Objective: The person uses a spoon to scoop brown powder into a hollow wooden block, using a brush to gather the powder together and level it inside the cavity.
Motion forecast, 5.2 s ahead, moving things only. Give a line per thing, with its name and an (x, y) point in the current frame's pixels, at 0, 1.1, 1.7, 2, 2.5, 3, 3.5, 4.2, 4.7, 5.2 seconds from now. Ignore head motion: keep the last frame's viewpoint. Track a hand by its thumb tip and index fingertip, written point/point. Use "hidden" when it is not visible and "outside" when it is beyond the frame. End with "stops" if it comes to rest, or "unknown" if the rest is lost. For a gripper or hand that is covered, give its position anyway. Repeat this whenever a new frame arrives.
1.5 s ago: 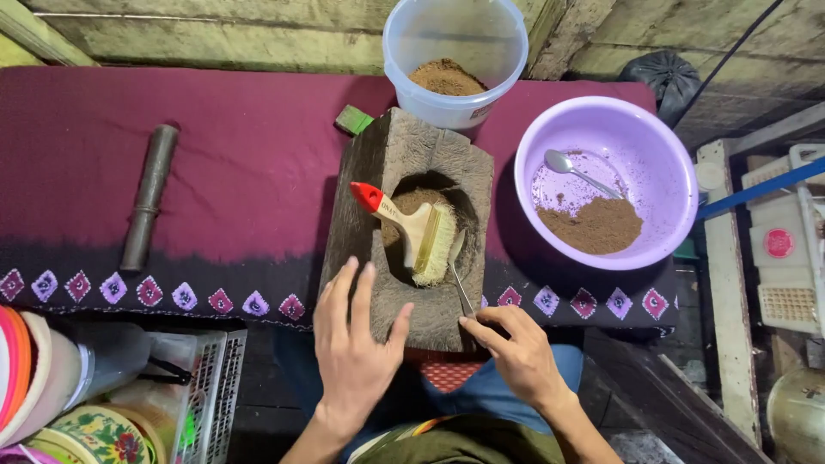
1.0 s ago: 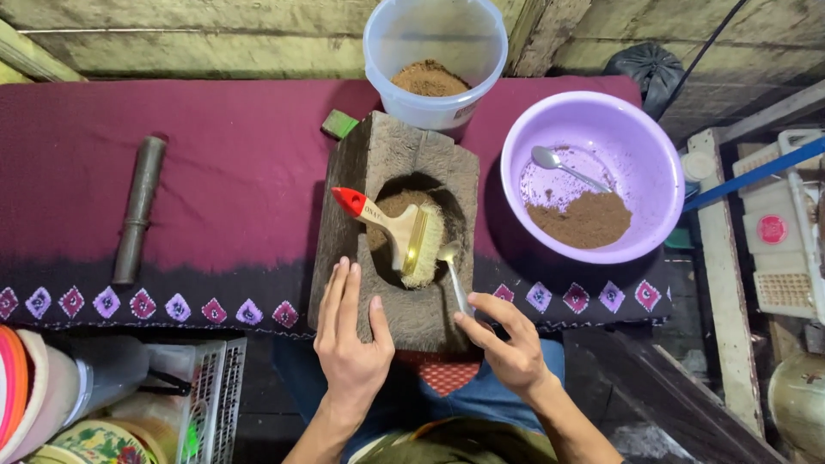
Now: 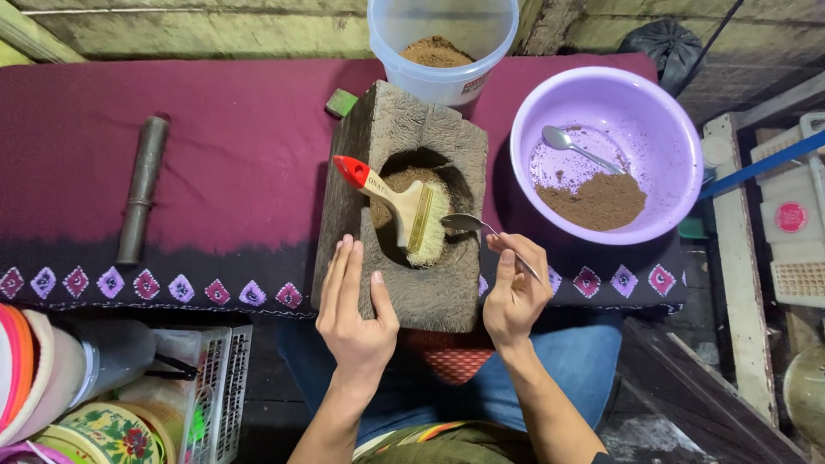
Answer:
paintbrush with red-tipped handle: (397, 202) (397, 202) (425, 204) (410, 210) (389, 200) (388, 214) (385, 217) (392, 203) (380, 199) (397, 229)
metal spoon: (498, 237) (471, 231) (470, 231) (469, 224) (464, 208) (464, 199) (464, 211) (473, 210) (467, 201) (473, 204)
left hand: (370, 272)/(358, 246) (387, 280)/(362, 241) (423, 223)/(389, 182) (420, 216)/(391, 202) (383, 192)/(382, 184) (380, 187)/(374, 196) (376, 209)/(357, 188) (393, 202)/(379, 204) (376, 191)/(370, 189) (394, 208)/(385, 204)
right hand: (510, 251)/(501, 237) (470, 248)/(467, 228) (474, 253)/(469, 231) (469, 252)/(463, 229) (471, 234)/(467, 211) (480, 215)/(470, 204) (475, 225)/(462, 212) (491, 226)/(471, 211) (483, 214)/(461, 202) (487, 212)/(471, 209)

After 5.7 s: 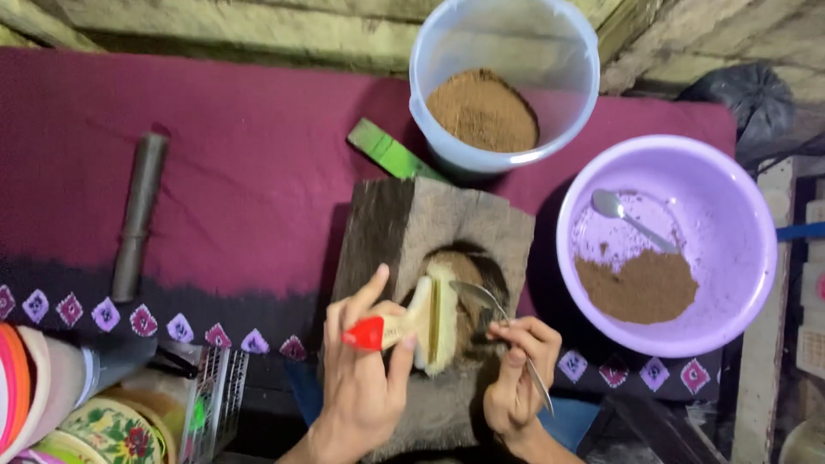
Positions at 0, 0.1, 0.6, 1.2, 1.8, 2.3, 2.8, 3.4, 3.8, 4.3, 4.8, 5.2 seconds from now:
paintbrush with red-tipped handle: (410, 324) (407, 325) (414, 346) (406, 366) (411, 392) (400, 389) (381, 418) (334, 458) (292, 431) (323, 377) (306, 367) (299, 363)
metal spoon: (507, 321) (507, 324) (510, 341) (531, 349) (512, 320) (508, 367) (510, 315) (500, 307) (480, 362) (485, 380) (472, 292) (475, 273)
left hand: (406, 335)/(399, 321) (400, 333)/(398, 332) (411, 350)/(410, 340) (413, 378)/(410, 356) (433, 394)/(423, 382) (422, 379)/(406, 394) (404, 396)/(370, 422) (359, 418)/(314, 453) (327, 399)/(277, 427) (372, 363)/(345, 341) (360, 349)/(320, 331) (353, 345)/(311, 329)
right hand: (521, 351)/(502, 329) (520, 351)/(502, 333) (527, 364)/(505, 341) (541, 373)/(526, 347) (509, 337)/(497, 326) (511, 390)/(499, 377) (513, 339)/(501, 328) (510, 326)/(495, 318) (495, 388)/(476, 370) (510, 408)/(475, 393) (489, 322)/(467, 284) (487, 300)/(477, 267)

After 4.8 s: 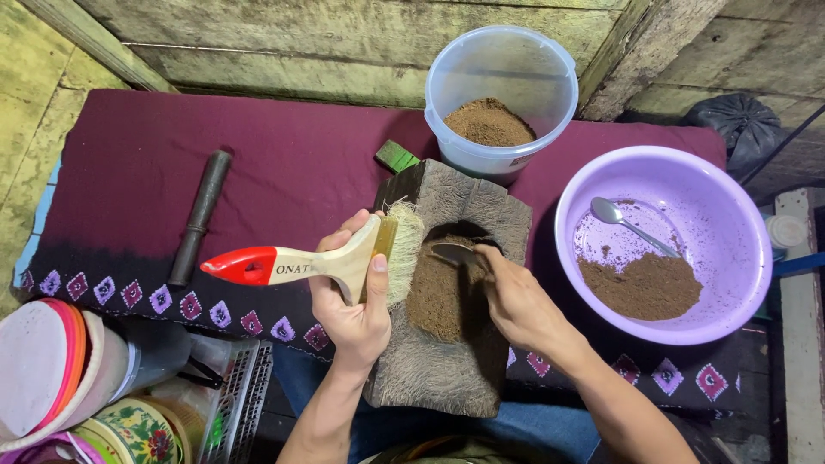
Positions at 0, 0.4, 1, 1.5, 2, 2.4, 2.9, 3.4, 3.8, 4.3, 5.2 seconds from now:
metal spoon: (478, 260) (481, 245) (457, 253) (448, 287) (457, 246) (443, 294) (465, 248) (439, 288) (447, 300) (446, 261) (466, 256)
left hand: (377, 256)/(348, 236) (372, 255)/(341, 237) (371, 254)/(339, 238) (371, 254)/(337, 240) (369, 255)/(335, 241) (370, 257)/(336, 241) (383, 257)/(335, 245) (395, 255)/(339, 243) (385, 262)/(335, 241) (390, 256)/(337, 244) (392, 256)/(337, 241)
right hand: (493, 287)/(474, 254) (492, 268)/(482, 240) (464, 279)/(454, 254) (455, 307)/(450, 297) (460, 267)/(460, 255) (450, 307)/(446, 302) (469, 263)/(471, 259) (444, 300)/(444, 298) (445, 303)/(458, 306) (444, 269)/(447, 272) (469, 267)/(470, 261)

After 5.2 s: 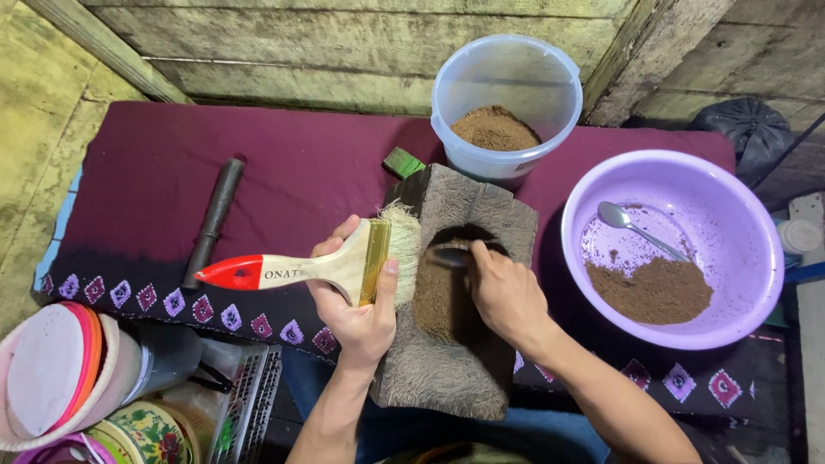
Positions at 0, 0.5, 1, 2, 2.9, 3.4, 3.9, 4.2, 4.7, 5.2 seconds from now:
paintbrush with red-tipped handle: (330, 266) (329, 266) (331, 266) (332, 267) (342, 272) (357, 291) (338, 276) stops
metal spoon: (472, 259) (446, 285) (464, 301) (451, 310) (453, 269) (455, 304) (446, 303) (478, 264) (468, 269) (466, 283)
left hand: (398, 256)/(345, 242) (395, 256)/(343, 243) (393, 262)/(344, 242) (399, 255)/(345, 242) (396, 258)/(349, 247) (414, 280)/(370, 258) (394, 267)/(350, 248) (396, 263)/(350, 253) stops
right hand: (475, 270)/(476, 264) (442, 292)/(444, 291) (467, 302)/(475, 305) (465, 317)/(464, 316) (449, 279)/(457, 279) (452, 305)/(466, 310) (442, 308)/(459, 314) (476, 277)/(479, 275) (466, 277)/(474, 279) (474, 293)/(472, 287)

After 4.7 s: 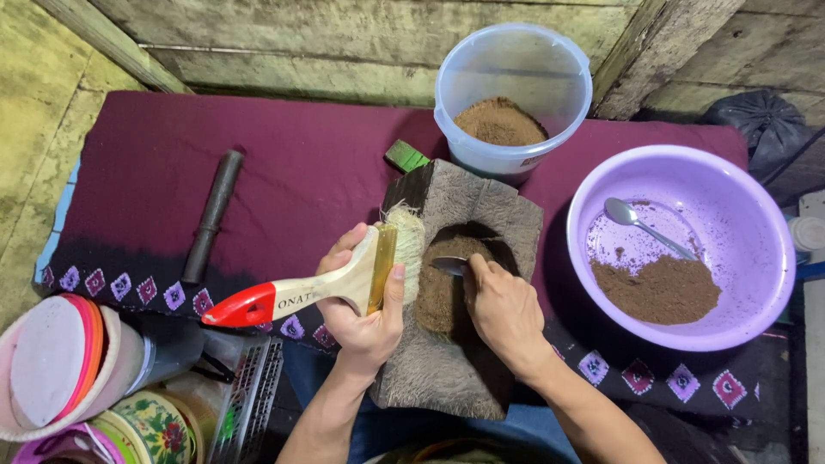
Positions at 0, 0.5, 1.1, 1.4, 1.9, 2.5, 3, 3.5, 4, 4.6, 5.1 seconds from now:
paintbrush with red-tipped handle: (339, 282) (337, 284) (341, 286) (341, 286) (342, 289) (339, 285) (340, 284) (340, 283) (338, 284) (335, 282) (351, 306)
metal spoon: (469, 268) (467, 283) (450, 275) (454, 315) (473, 243) (455, 310) (480, 237) (468, 301) (479, 242) (459, 306) (465, 252)
left hand: (395, 265)/(344, 257) (397, 264)/(345, 257) (406, 262)/(350, 255) (404, 263)/(350, 256) (401, 264)/(351, 258) (402, 262)/(350, 257) (400, 261)/(350, 256) (400, 269)/(353, 253) (401, 261)/(350, 255) (401, 262)/(346, 255) (405, 292)/(364, 272)
right hand: (468, 277)/(476, 279) (475, 294)/(473, 287) (447, 281)/(455, 285) (463, 324)/(465, 323) (478, 263)/(483, 253) (472, 317)/(468, 313) (491, 254)/(492, 248) (493, 315)/(478, 301) (494, 264)/(490, 255) (475, 313)/(471, 313) (462, 254)/(476, 258)

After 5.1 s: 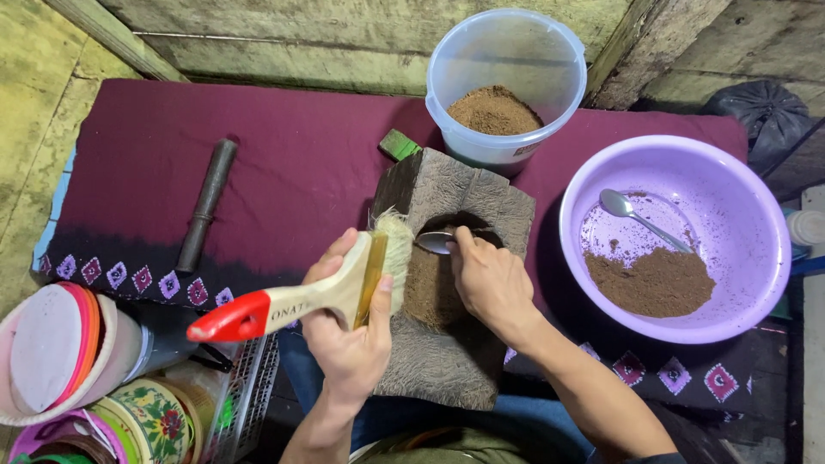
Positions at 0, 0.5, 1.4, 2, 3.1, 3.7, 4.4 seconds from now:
paintbrush with red-tipped handle: (329, 294) (327, 328) (389, 300) (393, 301) stops
metal spoon: (454, 242) (441, 303) (435, 295) (435, 261) (436, 265) (458, 278) (445, 274)
left hand: (385, 281)/(342, 260) (369, 303)/(340, 295) (364, 316)/(381, 257) (365, 317)/(385, 258) stops
right hand: (450, 244)/(465, 248) (455, 312)/(454, 307) (462, 306)/(448, 293) (439, 267)/(447, 265) (438, 272)/(447, 271) (474, 286)/(470, 275) (446, 278)/(458, 277)

